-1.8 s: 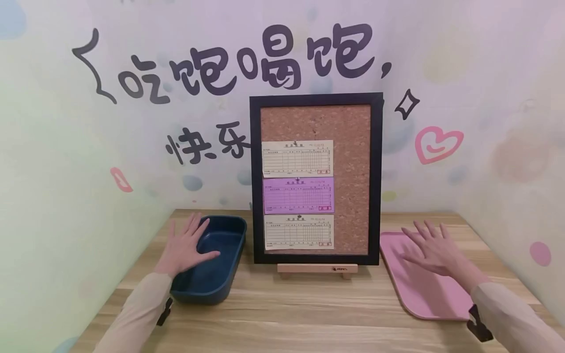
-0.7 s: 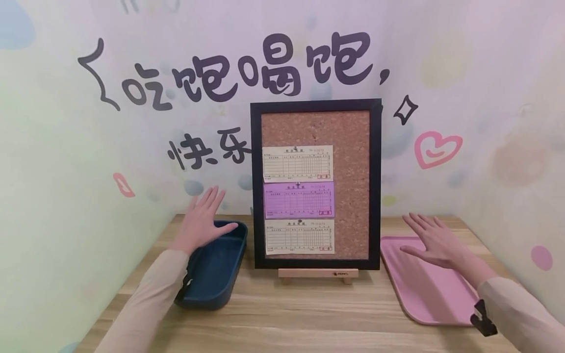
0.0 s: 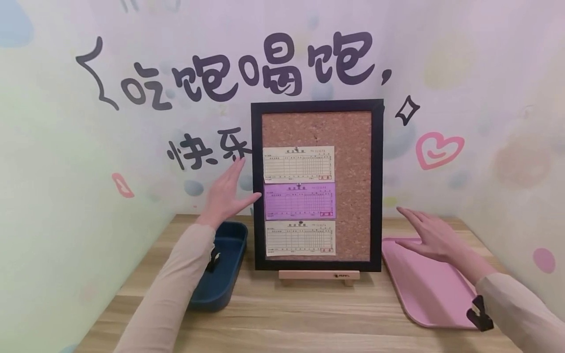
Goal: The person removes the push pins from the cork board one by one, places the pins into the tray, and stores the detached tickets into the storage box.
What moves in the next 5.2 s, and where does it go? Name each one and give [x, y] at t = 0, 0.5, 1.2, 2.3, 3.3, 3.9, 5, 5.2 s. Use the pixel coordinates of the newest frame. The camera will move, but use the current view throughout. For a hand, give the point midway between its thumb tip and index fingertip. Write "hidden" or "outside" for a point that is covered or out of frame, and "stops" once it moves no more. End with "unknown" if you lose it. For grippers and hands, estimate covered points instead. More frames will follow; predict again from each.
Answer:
left hand: [252, 176] [260, 167] [263, 161] stops
right hand: [396, 225] [386, 214] [359, 189] [316, 165] [302, 152] [298, 149] stops

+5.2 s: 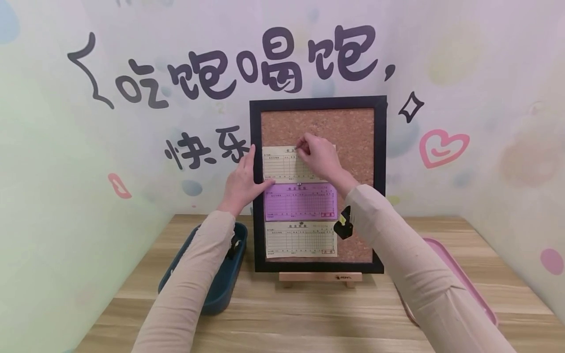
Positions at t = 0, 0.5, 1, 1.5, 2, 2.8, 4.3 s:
small metal push pin: [298, 147] [297, 148] [297, 147] [298, 147] [297, 146] [300, 148] [313, 161]
right hand: [297, 148] [297, 149] [297, 147] [297, 146] [297, 147] [300, 152] [311, 163]

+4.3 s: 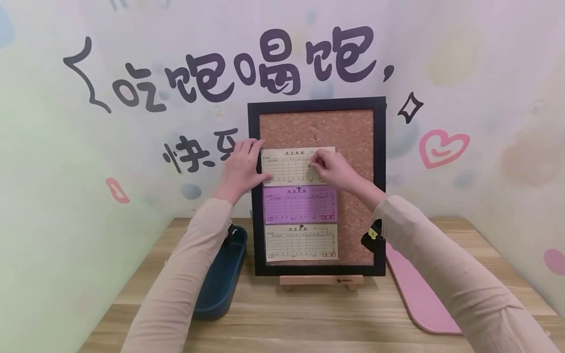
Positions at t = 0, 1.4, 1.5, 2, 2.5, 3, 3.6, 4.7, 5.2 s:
cream paper ticket: [298, 167] [299, 168] [299, 168] [299, 168] [299, 167] [291, 161] [279, 166] [250, 196] [228, 211]
small metal push pin: [312, 163] [309, 166] [309, 166] [310, 166] [314, 167] [318, 171] [329, 184] [359, 212] [362, 225]
left hand: [268, 158] [269, 155] [267, 153] [264, 153] [264, 151] [254, 150] [241, 151] [210, 185] [189, 204]
right hand: [310, 165] [310, 167] [310, 167] [310, 167] [315, 168] [318, 174] [329, 185] [358, 215] [360, 225]

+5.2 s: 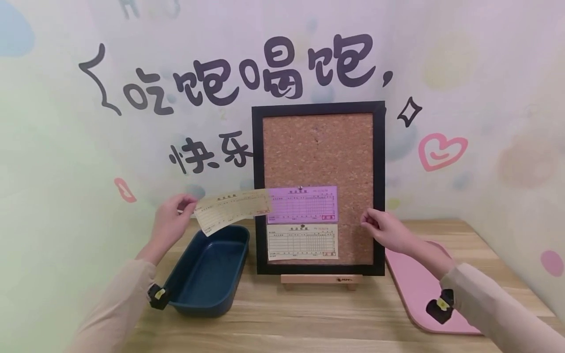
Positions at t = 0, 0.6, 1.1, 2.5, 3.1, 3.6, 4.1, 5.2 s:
cream paper ticket: [231, 210] [212, 228] [211, 238] [214, 258] [218, 267] [223, 272] stops
small metal push pin: [361, 225] [374, 225] [386, 235] [416, 275] [418, 283] stops
left hand: [195, 203] [174, 225] [174, 242] [184, 264] [193, 267] [201, 275] [203, 282] [199, 279]
right hand: [360, 225] [373, 227] [386, 235] [415, 274] [418, 282] stops

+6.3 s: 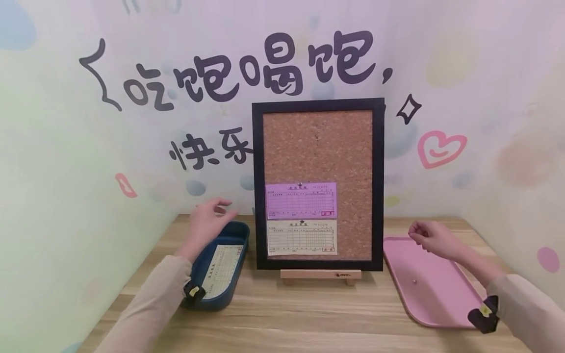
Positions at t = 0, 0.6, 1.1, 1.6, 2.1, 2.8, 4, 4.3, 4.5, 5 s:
left hand: [234, 207] [255, 196] [262, 195] [265, 194] [268, 195] [270, 197] unknown
right hand: [408, 236] [372, 212] [345, 205] [327, 197] [315, 192] [304, 189] [301, 183] stops

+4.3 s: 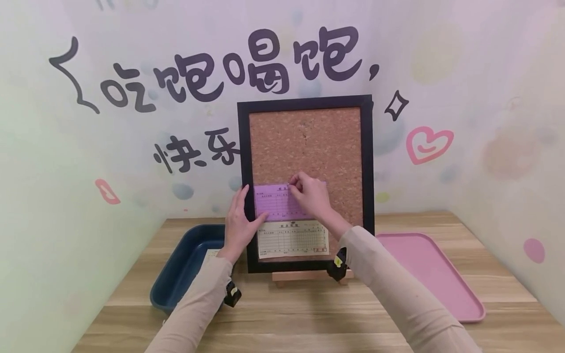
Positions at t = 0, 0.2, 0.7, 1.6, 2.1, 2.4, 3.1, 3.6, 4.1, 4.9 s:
small metal push pin: [289, 184] [289, 184] [289, 185] [291, 184] [292, 183] [292, 184] [291, 185] [296, 190] [307, 195] [311, 199]
right hand: [290, 185] [290, 185] [289, 185] [291, 185] [290, 186] [290, 186] [290, 189] [298, 194] [307, 198] [312, 201]

